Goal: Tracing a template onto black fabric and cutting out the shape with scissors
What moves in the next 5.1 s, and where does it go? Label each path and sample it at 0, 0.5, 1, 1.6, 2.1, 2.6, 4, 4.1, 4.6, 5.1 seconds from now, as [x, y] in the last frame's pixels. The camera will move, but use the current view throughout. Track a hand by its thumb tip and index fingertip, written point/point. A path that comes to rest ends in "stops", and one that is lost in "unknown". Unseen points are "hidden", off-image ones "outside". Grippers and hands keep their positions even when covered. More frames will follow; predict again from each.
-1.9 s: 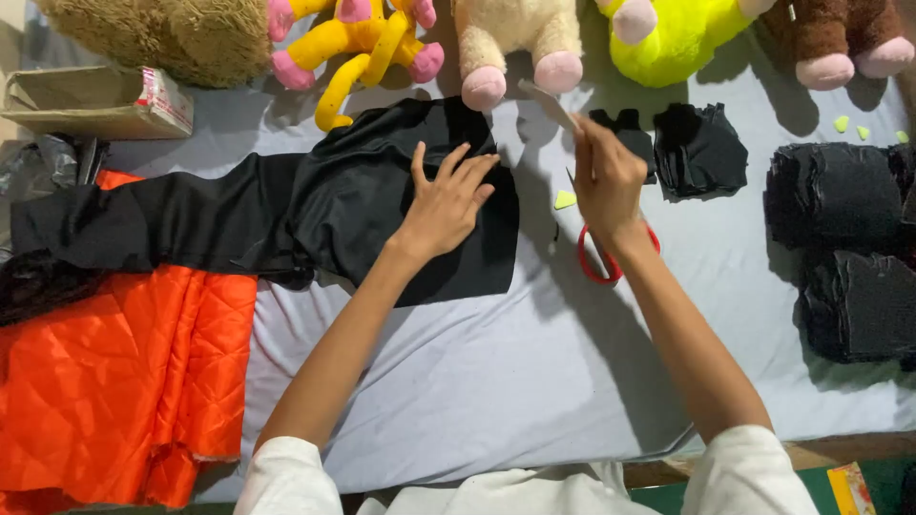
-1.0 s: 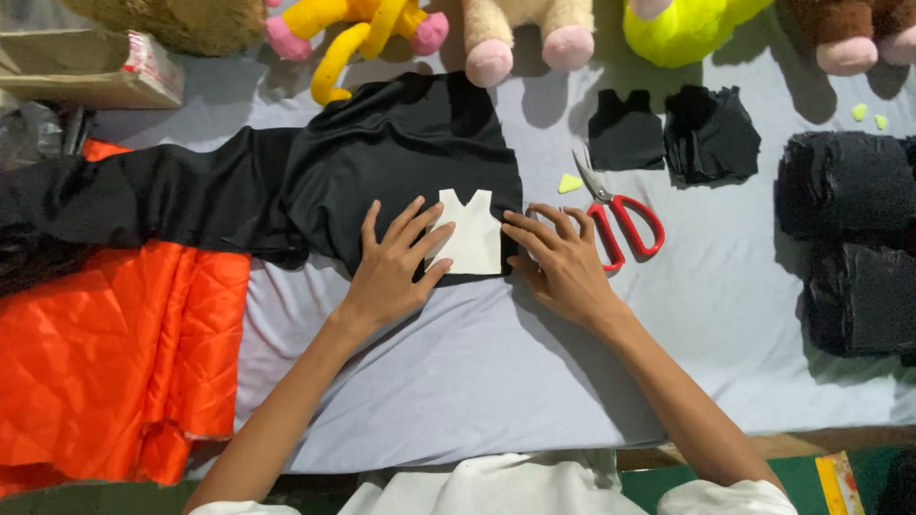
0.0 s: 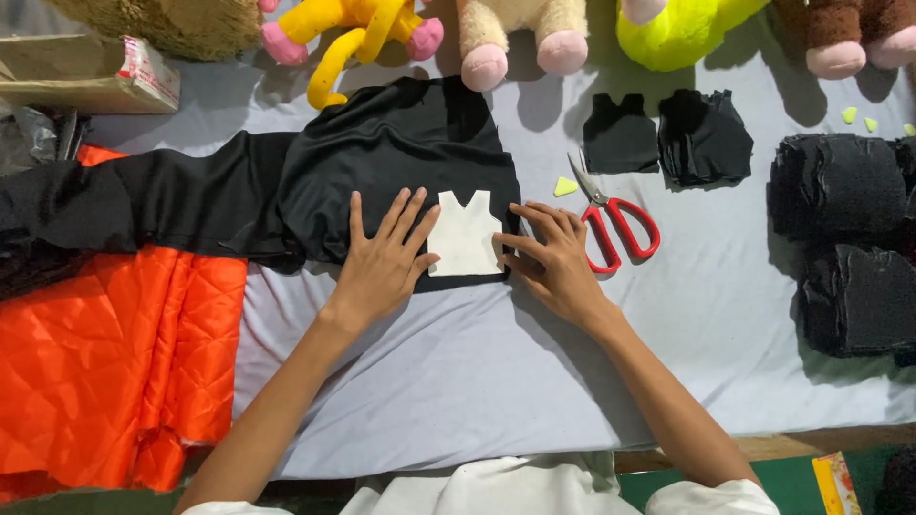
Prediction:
yellow tailor's chalk: [565, 186] [565, 186] [565, 186] [565, 186] [565, 186] [565, 186] [545, 193] [527, 196] [501, 198] [498, 201]
left hand: [442, 255]/[443, 207] [443, 264]/[451, 233] [435, 258]/[449, 238] [433, 258]/[448, 238] [434, 258]/[447, 240] [473, 283]/[448, 237] [498, 266]/[494, 242] [496, 265]/[493, 237] [489, 267]/[490, 228] [486, 269]/[488, 225]
right hand: [505, 258]/[494, 238] [503, 262]/[492, 240] [507, 266]/[495, 244] [503, 271]/[495, 248] [504, 273]/[495, 250] [504, 272]/[495, 252] [535, 195]/[540, 185] [523, 196]/[518, 183] [501, 196]/[508, 180] [499, 196]/[504, 189]

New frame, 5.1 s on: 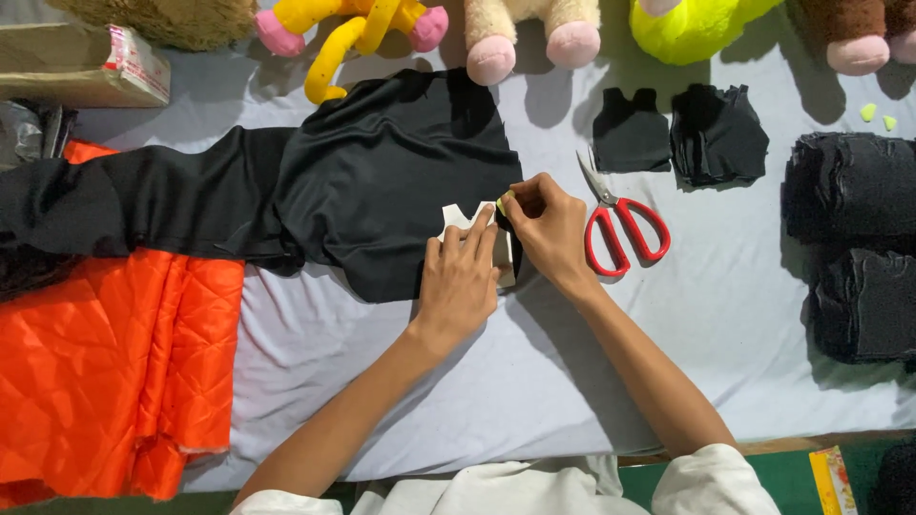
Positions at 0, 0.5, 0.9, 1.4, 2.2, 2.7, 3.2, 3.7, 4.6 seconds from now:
yellow tailor's chalk: [505, 202] [505, 206] [504, 210] [503, 210] [503, 210] [503, 217] [502, 219] [504, 218] [513, 226]
right hand: [507, 197]/[512, 190] [509, 199]/[511, 191] [507, 201]/[509, 195] [506, 201]/[507, 195] [506, 201]/[506, 195] [504, 207]/[503, 199] [501, 210]/[500, 201] [502, 211]/[502, 201] [516, 221]/[510, 214]

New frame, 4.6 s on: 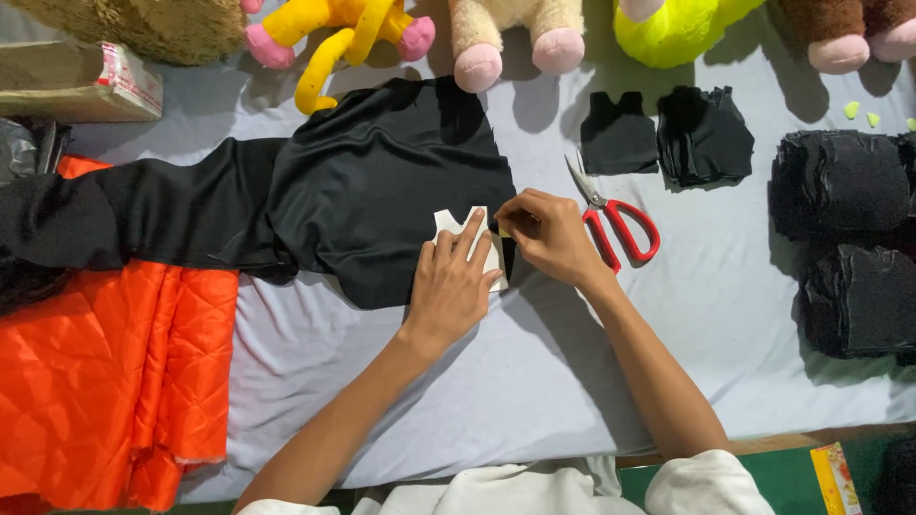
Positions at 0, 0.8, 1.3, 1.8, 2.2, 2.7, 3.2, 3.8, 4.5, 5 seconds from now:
yellow tailor's chalk: [504, 230] [513, 228] [509, 238] [509, 243] [509, 243] [511, 252] [510, 263] [511, 268] [511, 274] [521, 264]
left hand: [501, 271]/[488, 236] [501, 286]/[495, 240] stops
right hand: [506, 226]/[500, 219] [512, 222]/[515, 218] [509, 227]/[515, 227] [508, 235]/[514, 237] [507, 232]/[514, 237] [513, 242]/[516, 243] [509, 250]/[516, 256] [509, 255]/[515, 259] [514, 262]/[517, 267] [521, 254]/[526, 255]

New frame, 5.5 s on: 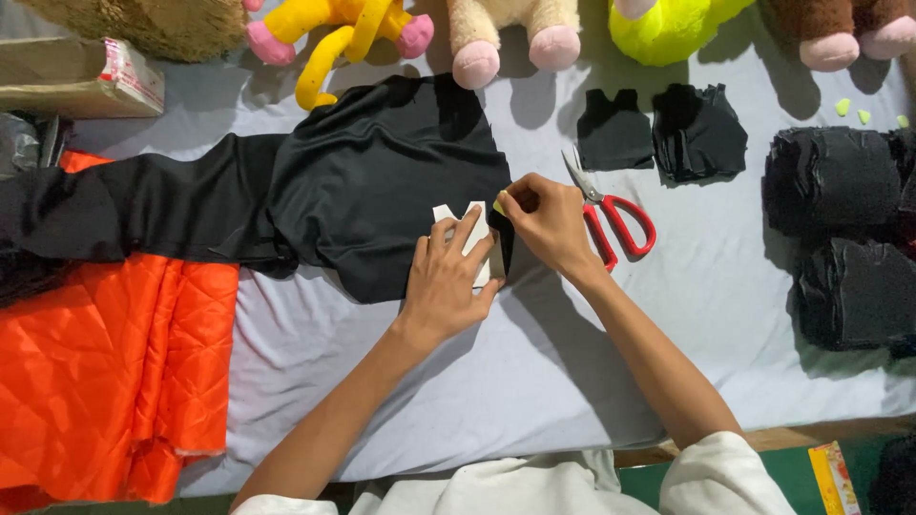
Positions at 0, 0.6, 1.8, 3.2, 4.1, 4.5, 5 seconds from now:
yellow tailor's chalk: [499, 205] [489, 199] [478, 192] [476, 189] [458, 206] stops
right hand: [502, 195]/[505, 196] [494, 188]/[496, 191] [480, 183]/[478, 188] [484, 175]/[471, 184] [470, 190]/[470, 211] [477, 192]/[467, 213] [477, 194]/[464, 216]

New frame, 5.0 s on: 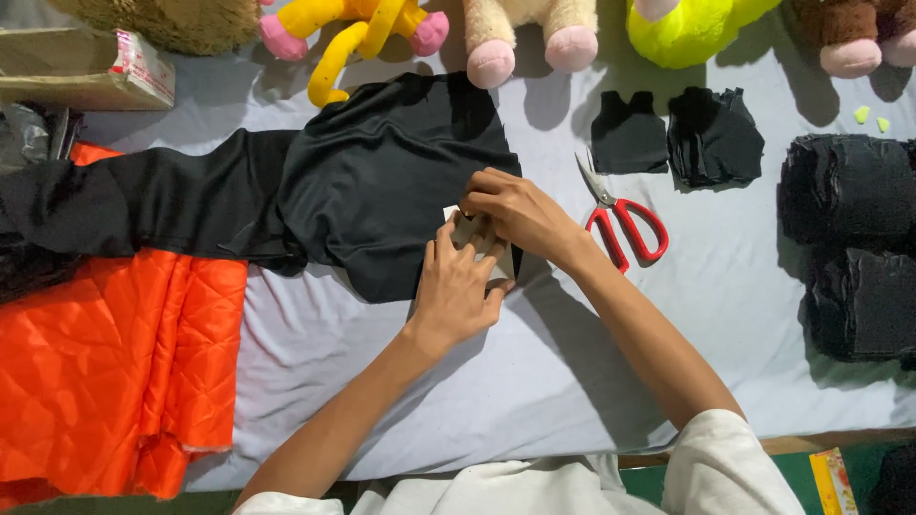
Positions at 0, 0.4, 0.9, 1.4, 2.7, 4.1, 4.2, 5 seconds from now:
yellow tailor's chalk: [467, 210] [473, 196] [461, 199] [465, 212] [471, 195] [448, 204] [447, 202] hidden
left hand: [508, 288]/[502, 255] [510, 289]/[505, 252] [501, 291]/[501, 253] [502, 290]/[503, 253] [507, 285]/[483, 274] [495, 289]/[490, 268] [497, 288]/[493, 262] [490, 291]/[485, 278]
right hand: [490, 196]/[477, 218] [484, 190]/[477, 198] [463, 196]/[465, 195] [469, 205]/[466, 204] [482, 190]/[474, 191] [450, 192]/[451, 200] stops

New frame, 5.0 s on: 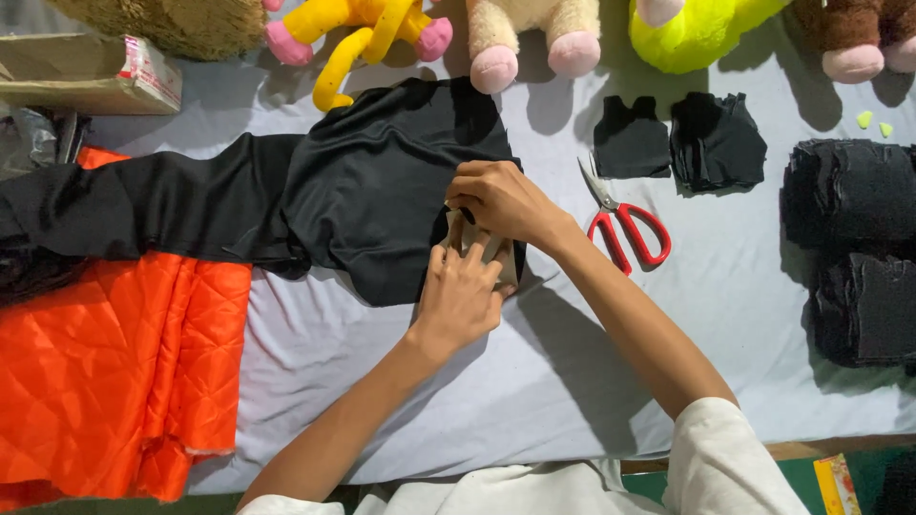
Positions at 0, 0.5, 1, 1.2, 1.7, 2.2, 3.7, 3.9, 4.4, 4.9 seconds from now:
left hand: [493, 294]/[489, 281] [498, 293]/[489, 281] [488, 294]/[482, 289] [482, 298]/[482, 293] [481, 301]/[485, 296] [479, 306]/[484, 301] [513, 285]/[512, 252] [512, 285]/[512, 249] [498, 289]/[512, 251] [511, 286]/[511, 253]
right hand: [455, 199]/[459, 206] [452, 196]/[455, 206] [445, 199]/[450, 207] [443, 198]/[446, 206] [458, 204]/[444, 214] [458, 216]/[446, 227] [438, 227]/[451, 236] [438, 229]/[451, 238] [444, 223]/[456, 234] [440, 234]/[448, 241]

